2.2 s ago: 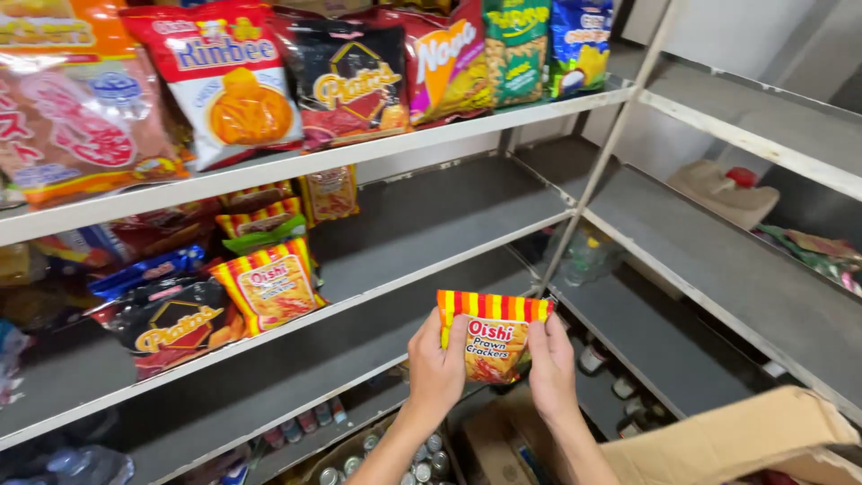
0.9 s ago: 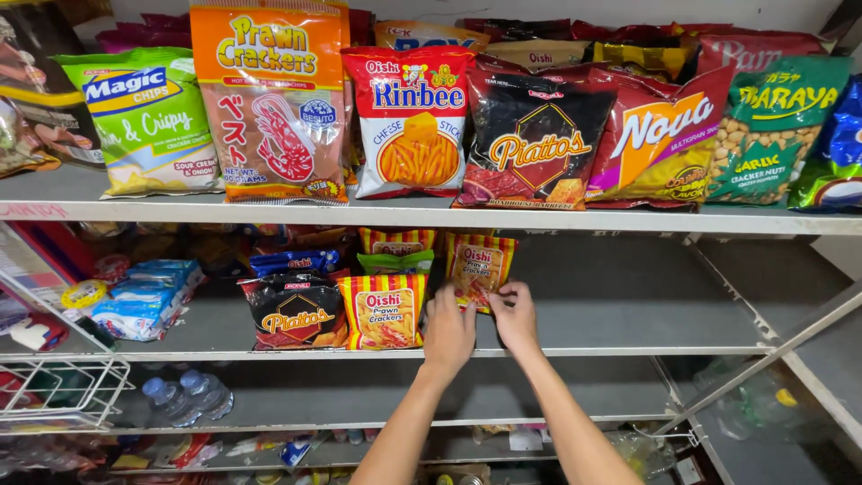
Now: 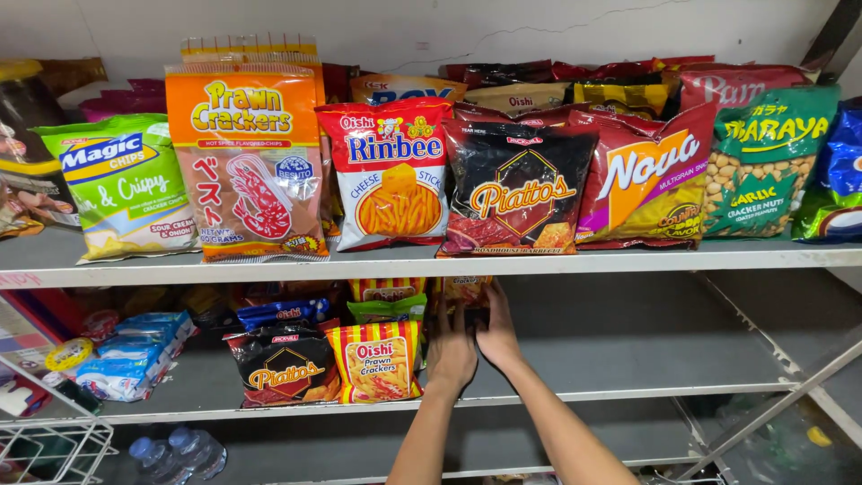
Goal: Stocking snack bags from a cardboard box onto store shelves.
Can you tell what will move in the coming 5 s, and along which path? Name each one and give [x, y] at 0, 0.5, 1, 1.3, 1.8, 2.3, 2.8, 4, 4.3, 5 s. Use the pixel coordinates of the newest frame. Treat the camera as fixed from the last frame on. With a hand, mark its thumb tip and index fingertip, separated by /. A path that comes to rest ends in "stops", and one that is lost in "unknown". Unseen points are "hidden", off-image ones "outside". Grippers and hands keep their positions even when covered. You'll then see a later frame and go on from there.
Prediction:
left hand: [473, 327]/[459, 300] [471, 329]/[459, 304] [516, 361]/[517, 353] [574, 463]/[574, 456] outside unknown
right hand: [479, 320]/[486, 282] [490, 329]/[489, 291] [530, 379]/[523, 355] outside/[582, 472] outside unknown

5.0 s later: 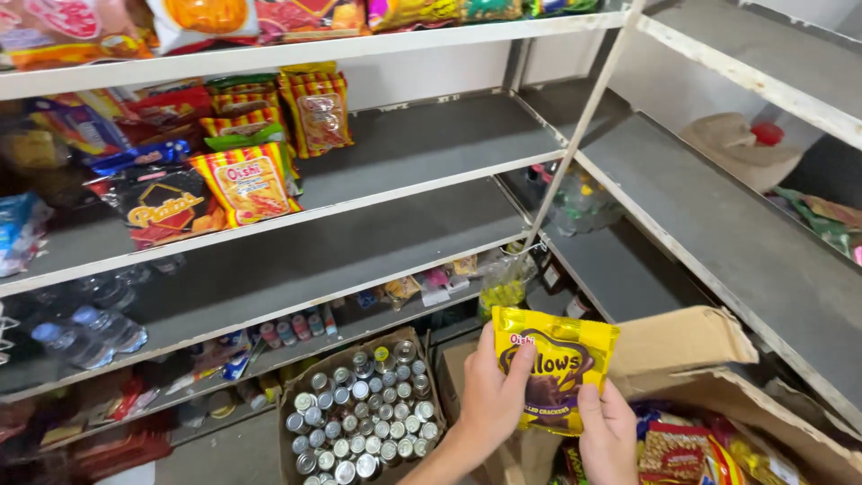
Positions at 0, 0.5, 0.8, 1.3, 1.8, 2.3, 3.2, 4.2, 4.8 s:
yellow Oishi Pillows bag: [552, 370] [402, 316] [359, 282] [324, 232] [322, 172] [318, 142] [309, 146] [316, 135] [316, 135]
left hand: [530, 344]/[506, 312] [346, 288]/[365, 290] [299, 260]/[317, 265] [282, 225]/[291, 224] [299, 203]/[277, 181] [331, 177]/[313, 155] [332, 187]/[315, 161] [365, 193]/[360, 170] [515, 267]/[524, 239]
right hand: [590, 386]/[574, 366] [436, 321]/[426, 314] [390, 281]/[388, 287] [346, 218]/[348, 229] [343, 168]/[341, 173] [342, 144]/[340, 145] [322, 159]/[312, 133] [390, 213]/[380, 188] [677, 375]/[687, 357]

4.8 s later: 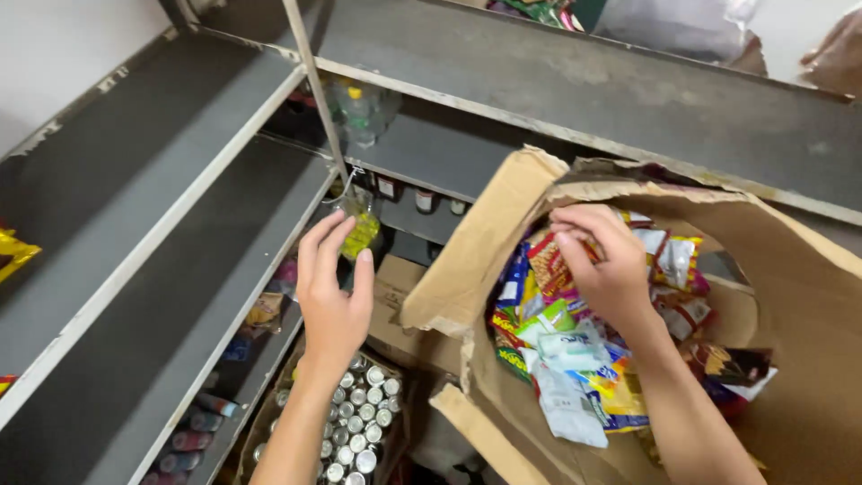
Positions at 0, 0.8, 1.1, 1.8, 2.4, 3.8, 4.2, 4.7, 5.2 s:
maroon Nova snack bag: hidden hidden hidden hidden [691, 245] [244, 398] [130, 352] [5, 273] outside
left hand: [364, 253]/[349, 220] [610, 319]/[606, 277] [607, 305]/[599, 263] [594, 249]/[587, 240] [656, 241]/[624, 225] [267, 387]/[227, 353] [172, 357]/[81, 355] [108, 312]/[28, 301] [94, 298]/[28, 277]
right hand: [558, 238]/[556, 218] [627, 282]/[628, 270] [621, 260]/[620, 242] [631, 229]/[627, 200] [696, 221]/[692, 208] [325, 330]/[315, 292] [212, 310]/[207, 284] [76, 244]/[81, 205] [51, 245]/[45, 205]

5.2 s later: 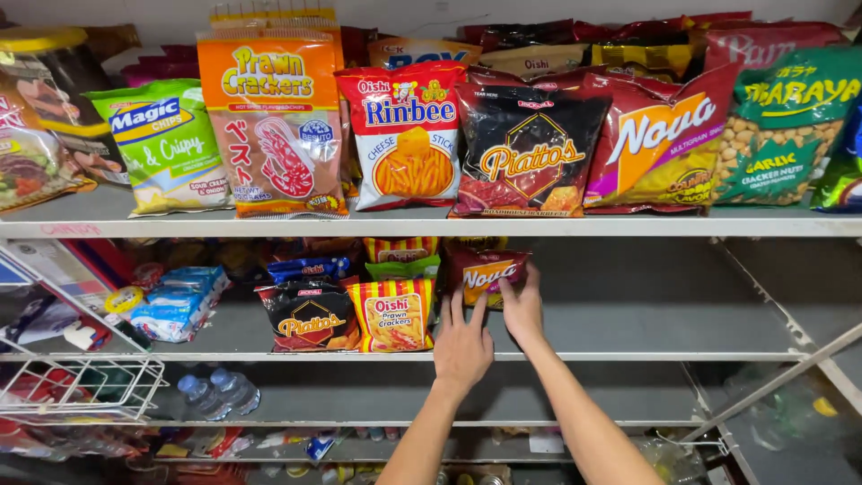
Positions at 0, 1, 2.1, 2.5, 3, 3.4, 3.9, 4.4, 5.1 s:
maroon Nova snack bag: [488, 276] [473, 267] [466, 294] stops
left hand: [486, 335]/[483, 293] [477, 331]/[467, 285] outside/[501, 459] outside unknown
right hand: [502, 280]/[525, 259] [476, 291]/[470, 266] outside outside outside outside outside outside unknown

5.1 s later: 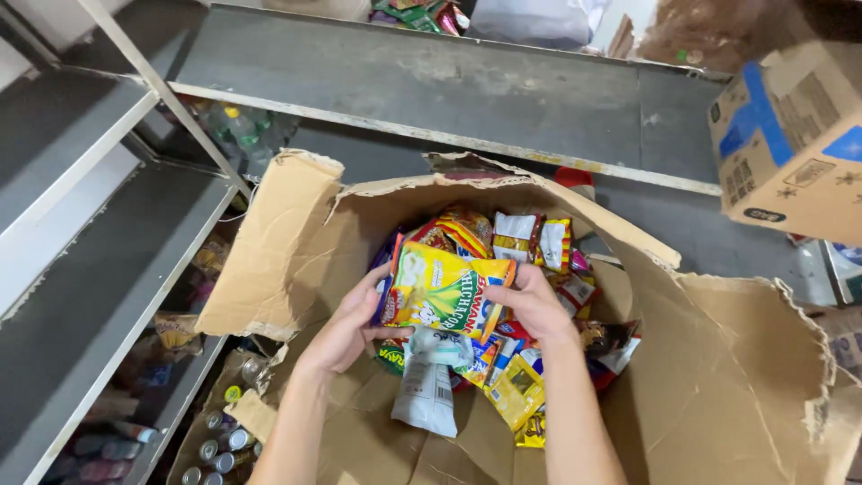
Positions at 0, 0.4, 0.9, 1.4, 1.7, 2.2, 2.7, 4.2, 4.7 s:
yellow Boy Bawang Chichacorn bag: [444, 291] [350, 301] [79, 371] outside outside outside outside outside outside
left hand: [369, 287]/[396, 267] [340, 310]/[359, 294] [145, 381]/[180, 330] outside outside outside outside outside [327, 294]/[328, 293]
right hand: [487, 293]/[479, 273] [396, 241]/[396, 229] [160, 260]/[181, 259] outside outside outside outside outside [375, 281]/[370, 258]

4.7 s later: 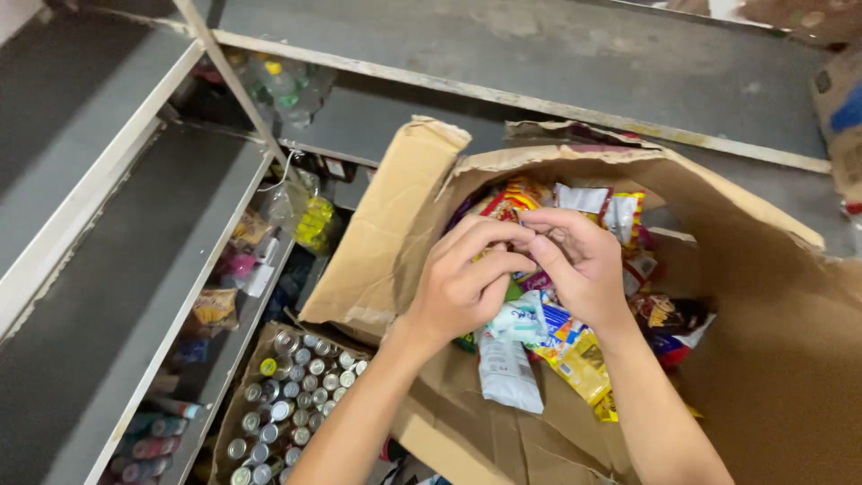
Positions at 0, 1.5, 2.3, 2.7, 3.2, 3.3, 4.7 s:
blue Mr. Chips bag: hidden [566, 304] [599, 273] [548, 314] [506, 253] [472, 236] outside
left hand: [507, 260]/[523, 259] [539, 287]/[543, 287] [591, 243]/[596, 253] [574, 309]/[545, 282] [412, 281]/[415, 239] [361, 327]/[388, 267] outside
right hand: [533, 244]/[527, 220] [593, 308]/[593, 305] [644, 269]/[655, 268] [610, 261]/[596, 239] [539, 246]/[526, 222] [518, 232]/[508, 214] outside

